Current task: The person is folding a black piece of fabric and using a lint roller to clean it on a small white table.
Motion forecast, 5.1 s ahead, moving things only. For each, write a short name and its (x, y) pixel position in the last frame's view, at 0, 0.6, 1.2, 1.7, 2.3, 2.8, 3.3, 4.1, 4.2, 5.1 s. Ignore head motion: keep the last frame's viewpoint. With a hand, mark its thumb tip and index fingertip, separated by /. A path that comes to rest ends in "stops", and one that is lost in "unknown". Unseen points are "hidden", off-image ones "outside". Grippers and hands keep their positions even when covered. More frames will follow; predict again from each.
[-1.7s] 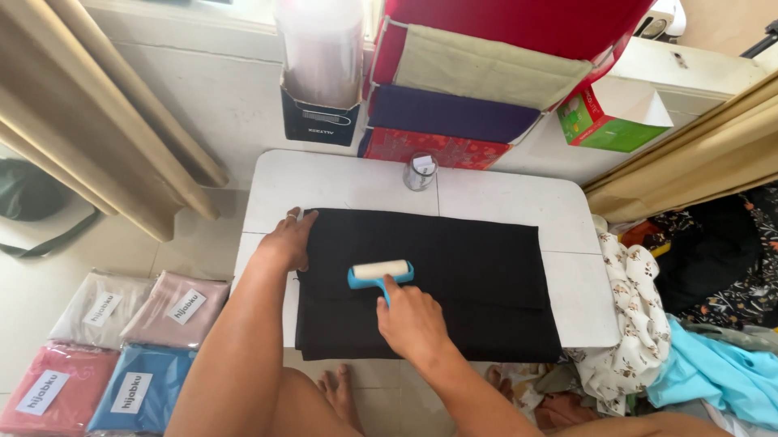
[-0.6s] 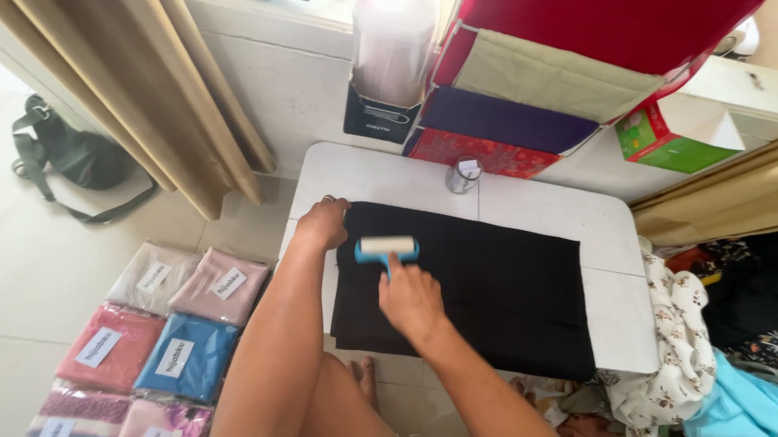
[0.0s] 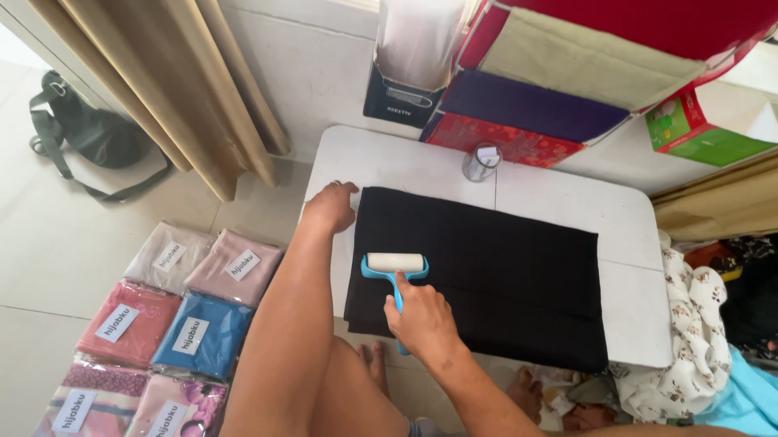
blue lint roller: (395, 268) (388, 194) (501, 218) (704, 123) (731, 152) stops
black fabric: (479, 274) (479, 274) (479, 274) (479, 274) (479, 274) (482, 278) (493, 264) (502, 272) (503, 274) (492, 274)
left hand: (345, 213)/(354, 192) (343, 205)/(352, 178) (363, 219)/(368, 192) (352, 219)/(365, 192) (370, 210)/(391, 191) (375, 203)/(377, 201) (389, 188)/(395, 177) (375, 251)/(379, 245) (375, 252)/(378, 243) (366, 261)/(367, 257)
right hand: (394, 301)/(401, 280) (381, 221)/(391, 203) (521, 257)/(520, 226) (743, 139)/(743, 128) (576, 243)/(568, 220) (574, 239)/(571, 232) (567, 222)/(573, 203) (598, 281)/(589, 279) (599, 281)/(591, 279) (601, 302)/(595, 292)

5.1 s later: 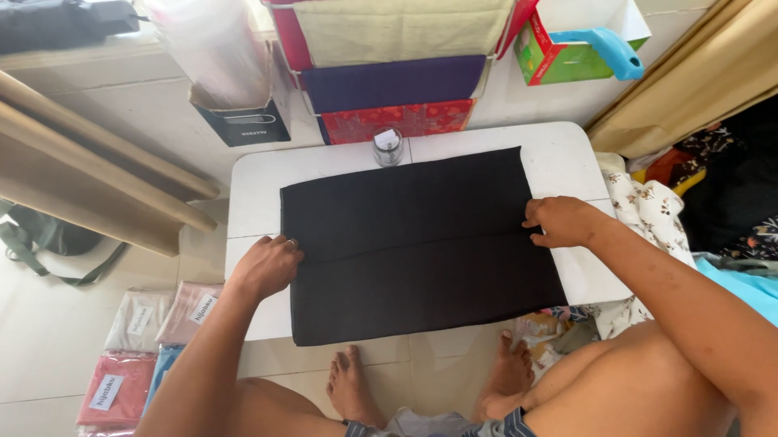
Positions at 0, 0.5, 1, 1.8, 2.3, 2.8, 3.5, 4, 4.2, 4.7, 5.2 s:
blue lint roller: (602, 45) (602, 45) (602, 45) (444, 250) (517, 246) (321, 265) (482, 264) (515, 269) (424, 291) (309, 302) (493, 284)
left hand: (291, 264)/(294, 260) (276, 283)/(291, 260) (270, 253)/(285, 231) (318, 281)/(328, 216) (325, 272)/(319, 225) (290, 243)/(306, 226) (288, 260)/(304, 233) (297, 258)/(306, 231) (295, 257)/(306, 232) (290, 256)/(305, 236) (306, 278)/(304, 235)
right hand: (532, 237)/(529, 228) (537, 256)/(532, 232) (582, 127)/(630, 99) (476, 253)/(458, 242) (557, 244)/(530, 237) (353, 270)/(330, 259) (527, 273)/(496, 257) (560, 271)/(530, 263) (462, 298)/(436, 287) (348, 310)/(323, 299) (539, 290)/(507, 277)

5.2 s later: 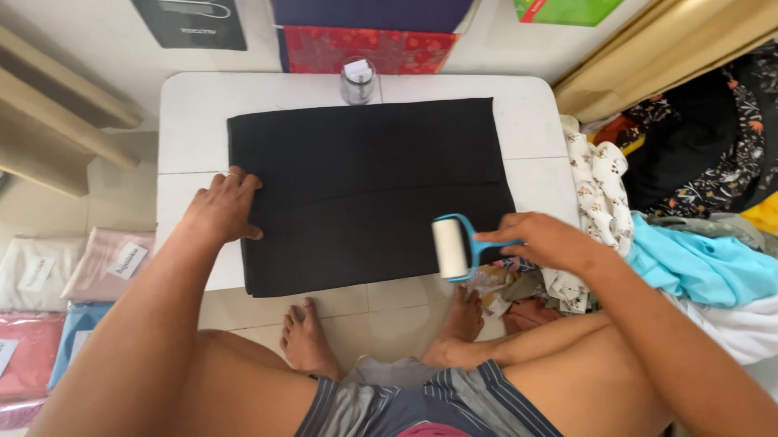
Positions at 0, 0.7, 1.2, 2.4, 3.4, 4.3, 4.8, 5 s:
blue lint roller: (459, 246) (374, 273) (270, 293) (340, 283) (553, 242) outside stops
left hand: (256, 236)/(253, 188) (251, 235)/(249, 186) (237, 229)/(250, 186) (248, 222)/(253, 198) (238, 221)/(245, 192) (288, 313)/(292, 265) (265, 297)/(277, 284) (265, 299)/(275, 286)
right hand: (506, 253)/(476, 240) (421, 265)/(390, 267) (313, 300)/(284, 295) (385, 280)/(360, 276) (604, 250)/(574, 232) (527, 83)/(582, 26) (496, 273)/(482, 248) (507, 265)/(498, 255)

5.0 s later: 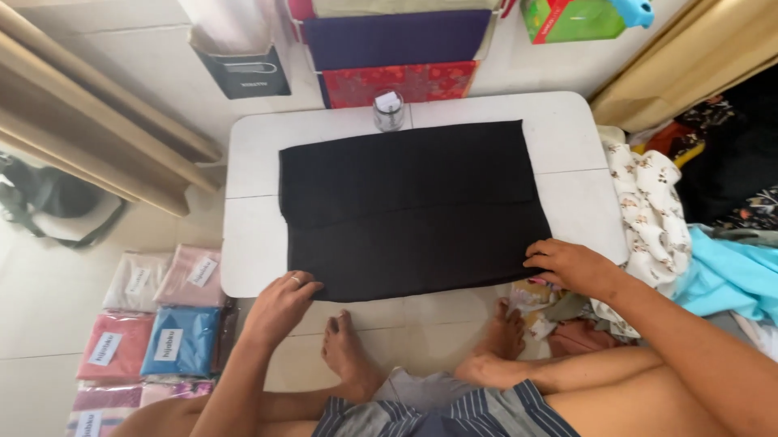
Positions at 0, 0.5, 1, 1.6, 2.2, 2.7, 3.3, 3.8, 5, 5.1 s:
blue lint roller: (630, 10) (630, 10) (630, 10) (630, 10) (630, 10) (630, 10) (630, 10) (630, 10) (571, 19) outside
black fabric: (411, 210) (408, 206) (414, 206) (414, 184) (405, 188) (405, 198) (408, 205) stops
left hand: (306, 301)/(315, 289) (293, 288)/(301, 281) (289, 290)/(295, 280) (272, 199)/(267, 197) (278, 150)/(276, 148) (287, 149)/(279, 148) (300, 163)/(276, 141) (362, 191)/(342, 152) (351, 195)/(345, 166) (348, 197)/(340, 171)
right hand: (540, 276)/(530, 266) (546, 258)/(538, 253) (553, 258)/(543, 254) (556, 170)/(548, 162) (509, 128)/(507, 128) (506, 126)/(513, 122) (504, 141)/(523, 112) (453, 181)/(462, 137) (587, 32)/outside (609, 18)/outside

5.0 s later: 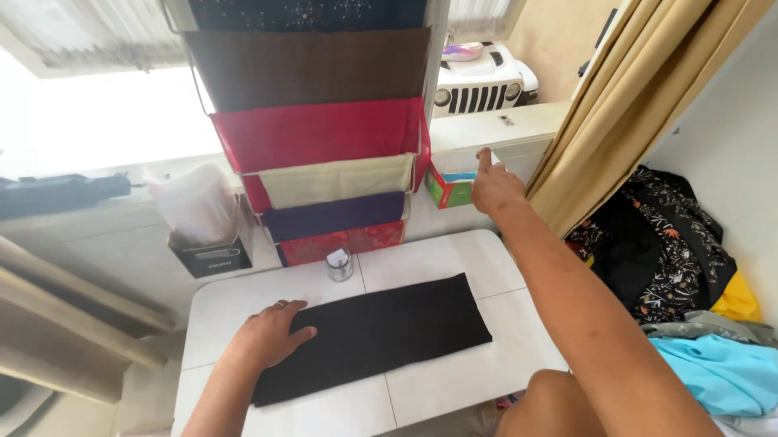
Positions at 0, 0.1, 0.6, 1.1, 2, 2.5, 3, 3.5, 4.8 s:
blue lint roller: (462, 176) (473, 157) (376, 299) (460, 278) (472, 282) (461, 284) (418, 306) (482, 308) (275, 345)
left hand: (307, 332)/(300, 304) (305, 334)/(296, 309) (277, 351)/(292, 319) (282, 358)/(293, 305) (307, 349)/(326, 304) (307, 351)/(326, 303) (307, 351)/(325, 304) (306, 352)/(323, 304) (239, 337)/(241, 316)
right hand: (476, 183)/(484, 155) (486, 176)/(485, 139) (393, 298)/(384, 286) (483, 273)/(467, 264) (497, 279)/(479, 268) (488, 283)/(471, 270) (445, 302)/(426, 289) (512, 309)/(496, 296) (297, 339)/(285, 329)

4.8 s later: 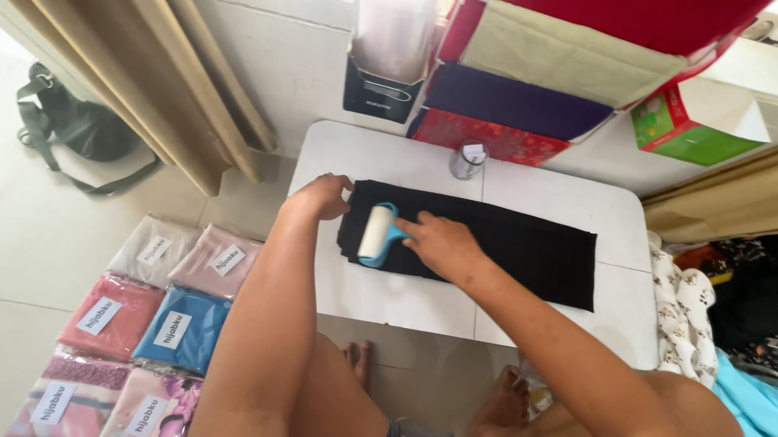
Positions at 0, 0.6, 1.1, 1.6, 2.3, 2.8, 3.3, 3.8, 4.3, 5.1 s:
blue lint roller: (382, 234) (372, 231) (469, 228) (369, 198) (522, 238) (585, 268) (567, 270) (567, 285) (576, 257) (526, 284)
left hand: (343, 211)/(347, 191) (351, 201)/(359, 182) (342, 193)/(355, 177) (345, 190)/(354, 183) (367, 228)/(373, 198) (375, 225)/(373, 196) (376, 223)/(374, 193) (378, 223)/(375, 196) (374, 227)/(372, 200) (377, 230)/(371, 201)
right hand: (410, 239)/(398, 223) (398, 235)/(386, 221) (499, 230)/(484, 217) (396, 197)/(384, 184) (556, 247)/(541, 227) (615, 274)/(613, 264) (597, 267)/(600, 270) (602, 283)/(601, 291) (602, 268)/(605, 271) (536, 302)/(545, 297)

